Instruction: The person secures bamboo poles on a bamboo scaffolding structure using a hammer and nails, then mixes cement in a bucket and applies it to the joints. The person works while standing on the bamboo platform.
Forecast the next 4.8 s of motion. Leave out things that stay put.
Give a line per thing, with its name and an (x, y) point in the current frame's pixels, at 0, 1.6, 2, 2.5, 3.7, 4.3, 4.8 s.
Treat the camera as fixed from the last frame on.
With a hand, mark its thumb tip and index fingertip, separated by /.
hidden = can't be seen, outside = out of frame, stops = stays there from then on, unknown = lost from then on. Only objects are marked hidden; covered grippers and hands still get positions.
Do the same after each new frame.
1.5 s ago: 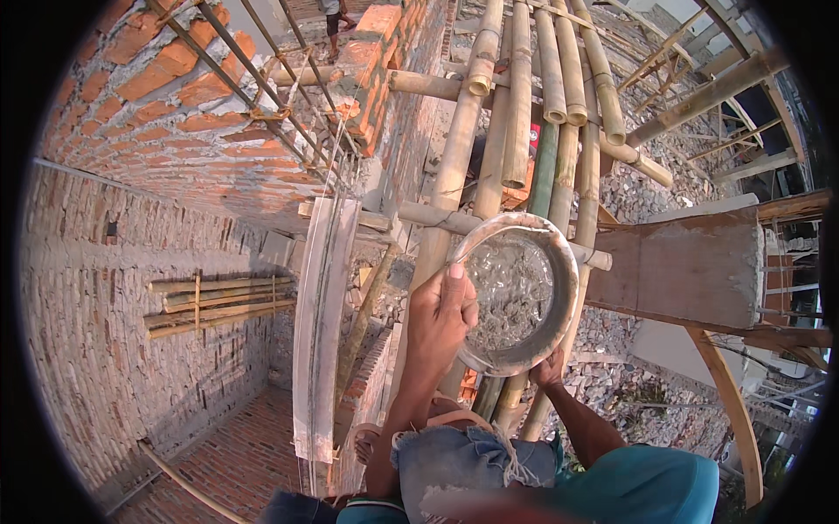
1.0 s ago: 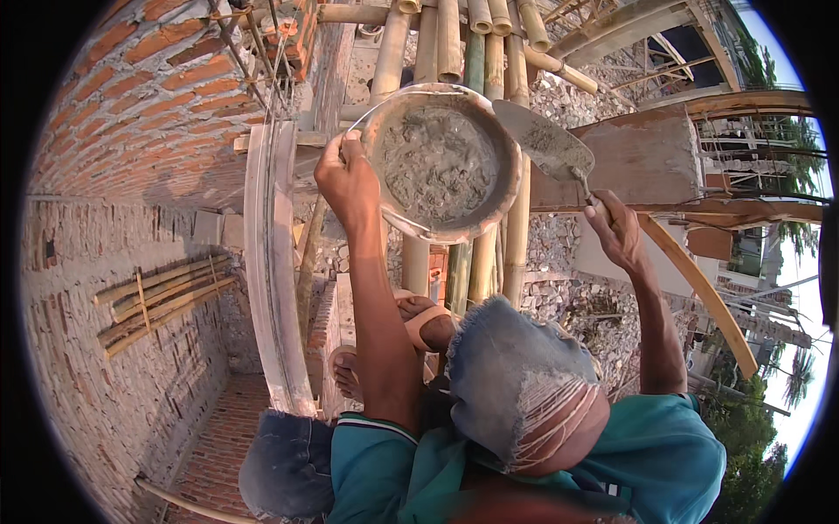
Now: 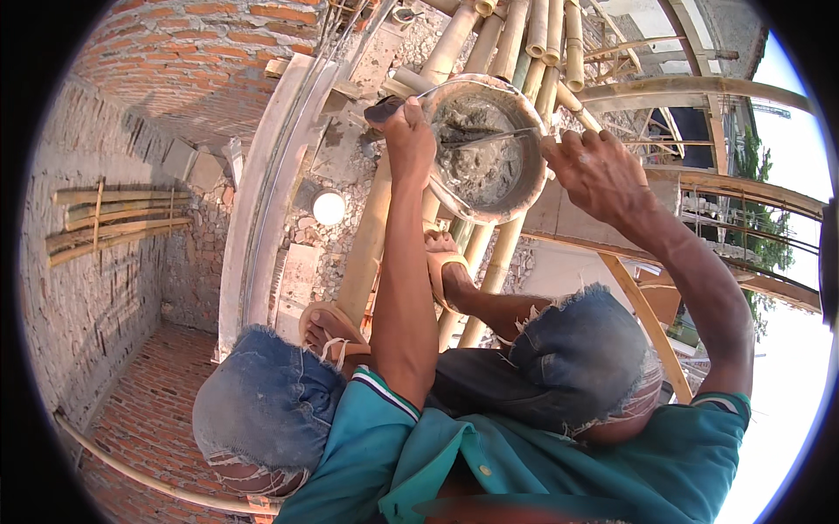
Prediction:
mortar bucket with wire handle: (478, 149) (496, 161) (497, 156) (486, 152) (495, 154) (505, 157) (494, 153)
trowel with wooden handle: (514, 134) (520, 204) (520, 214) (527, 180) (576, 150) (543, 147) (535, 207)
left hand: (414, 100)/(429, 117) (451, 114)/(462, 128) (447, 111)/(455, 128) (422, 105)/(436, 112) (437, 109)/(449, 134) (463, 119)/(471, 141) (434, 113)/(448, 125)
right hand: (566, 159)/(557, 141) (525, 209)/(530, 224) (532, 208)/(528, 231) (546, 191)/(547, 186) (595, 172)/(601, 165) (563, 170)/(565, 162) (546, 211)/(557, 229)

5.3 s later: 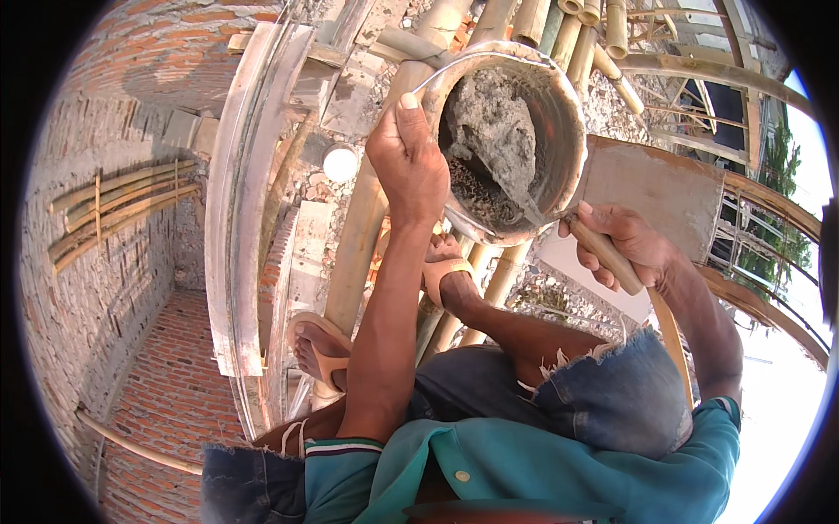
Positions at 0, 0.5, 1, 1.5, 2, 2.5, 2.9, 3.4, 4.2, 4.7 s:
trowel with wooden handle: (557, 217) (546, 144) (542, 115) (551, 149) (561, 189) (538, 221) (578, 172) (578, 120) (534, 229) (553, 138)
left hand: (411, 96)/(430, 92) (437, 99)/(453, 128) (432, 95)/(451, 108) (446, 102)/(464, 125) (465, 107)/(476, 134) (423, 105)/(434, 100) (426, 96)/(450, 112) (427, 98)/(447, 126) (426, 101)/(449, 126) (404, 90)/(426, 88)
right hand: (583, 203)/(568, 235) (573, 181)/(572, 156) (573, 165)/(580, 157) (588, 197)/(581, 179) (575, 202)/(588, 207) (554, 206)/(547, 234) (608, 189)/(613, 192) (605, 158)/(606, 149) (547, 226)/(560, 251) (580, 169)/(588, 166)

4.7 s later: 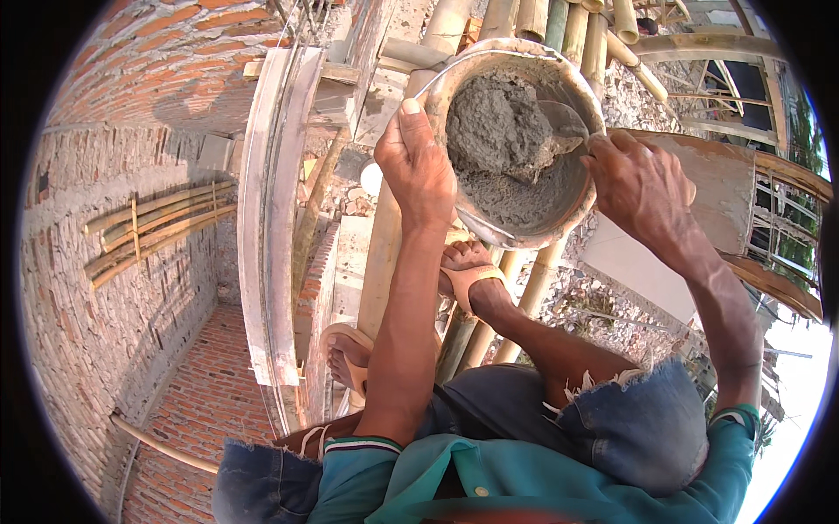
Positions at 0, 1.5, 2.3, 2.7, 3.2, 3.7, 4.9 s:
mortar bucket with wire handle: (514, 144) (508, 145) (601, 145) (628, 55) (605, 51) (605, 43) (605, 43)
trowel with wooden handle: (572, 134) (582, 141) (633, 85) stops
left hand: (406, 100)/(432, 96) (423, 109)/(412, 108) (694, 195)/(674, 216) (708, 109)/(696, 109) (655, 134)/(653, 128) (289, 330)/(295, 265) (349, 409)/(343, 396)
right hand: (600, 162)/(608, 158) (614, 190)/(619, 175) (640, 191)/(602, 189) (668, 136)/(655, 111) (619, 139)/(600, 127) (468, 46)/(470, 32) (367, 293)/(374, 275)

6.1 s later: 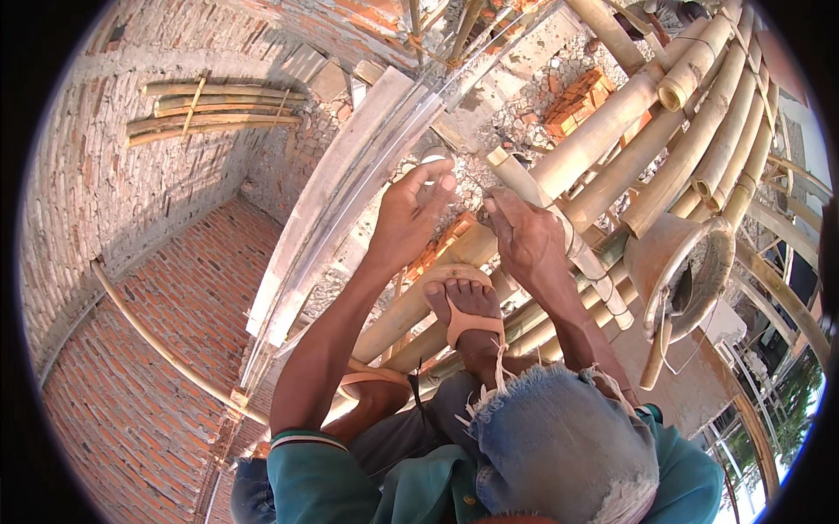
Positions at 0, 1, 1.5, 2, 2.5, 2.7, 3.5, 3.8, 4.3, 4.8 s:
steel pincers with orange grips: (497, 220) (475, 218) stops
thin tie wire: (469, 185) (443, 138) (453, 84) (448, 78) (440, 67) stops
left hand: (452, 179)/(454, 170) (439, 124)/(427, 134) (427, 85)/(416, 86) (433, 85)/(422, 84) (430, 82)/(413, 71) (432, 84)/(415, 69) (436, 83)/(429, 79) (436, 85)/(426, 83) (435, 80)/(423, 78) (433, 81)/(424, 77)
right hand: (499, 205)/(500, 200) (451, 139)/(451, 146) (488, 68)/(490, 71) (469, 67)/(467, 68) (458, 68)/(461, 64) (467, 74)/(462, 64) (449, 62)/(448, 63) (438, 62)/(440, 63) (462, 67)/(458, 63) (464, 69)/(455, 60)

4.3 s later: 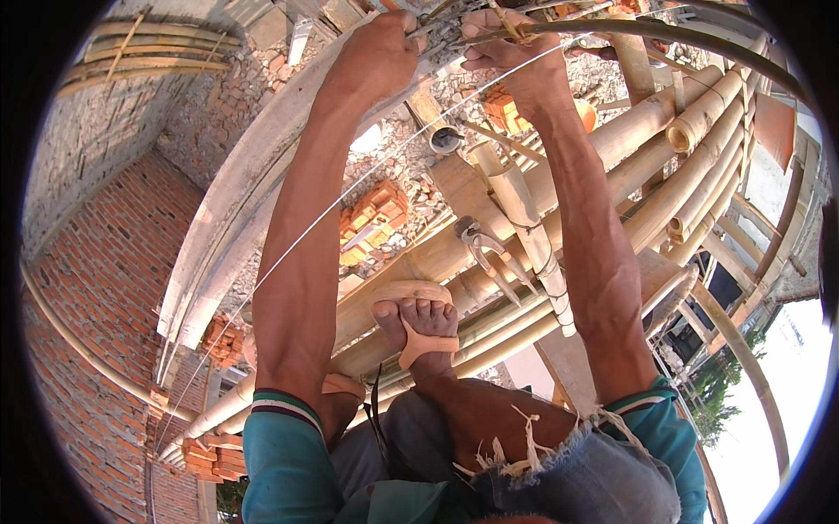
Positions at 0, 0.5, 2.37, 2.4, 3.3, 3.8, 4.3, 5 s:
thin tie wire: (439, 30) (434, 29) (427, 56) (426, 55) (423, 48) (421, 47) (424, 45) (431, 40)
left hand: (423, 41)/(405, 35) (423, 42)/(409, 33) (427, 42)/(412, 44) (427, 42)/(412, 43) (425, 34)/(414, 39) (424, 35)/(413, 37) (428, 34)/(423, 33) (435, 27)/(428, 31)
right hand: (468, 35)/(464, 29) (470, 37)/(459, 23) (429, 58)/(421, 70) (429, 58)/(418, 70) (400, 70)/(417, 57) (398, 71)/(427, 49) (420, 59)/(431, 50) (426, 55)/(443, 44)

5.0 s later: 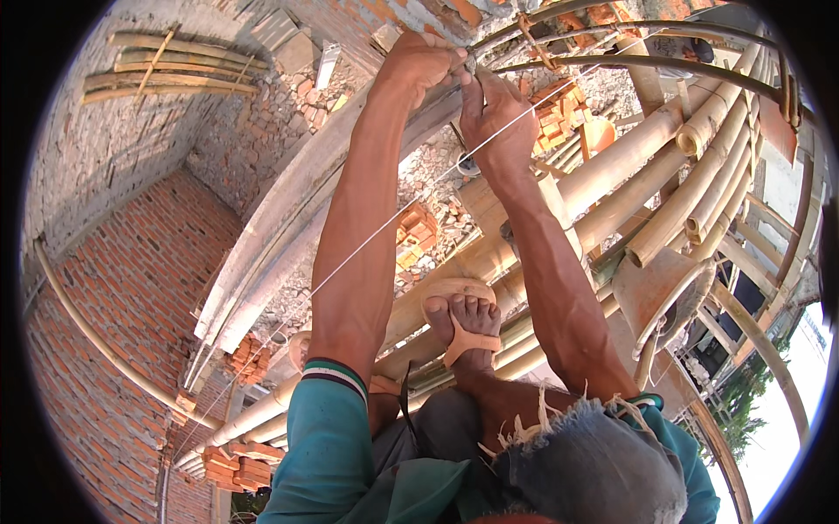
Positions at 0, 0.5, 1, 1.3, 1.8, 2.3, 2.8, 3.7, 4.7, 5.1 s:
steel pincers with orange grips: (509, 236) hidden hidden hidden hidden hidden hidden (529, 255) (491, 135) (492, 128)
left hand: (472, 54)/(464, 58) (470, 55)/(463, 57) (470, 56)/(463, 51) (470, 56)/(464, 50) (455, 57)/(452, 55) (456, 56)/(455, 50) (453, 65)/(457, 54) (460, 55)/(458, 42) (454, 53)/(451, 29) (473, 59)/(471, 52)
right hand: (468, 80)/(480, 70) (469, 75)/(477, 88) (477, 70)/(463, 75) (467, 84)/(488, 94) (458, 82)/(467, 89) (456, 79)/(465, 90) (468, 70)/(454, 87) (530, 278)/(552, 247) (489, 161)/(497, 170) (499, 154)/(519, 153)

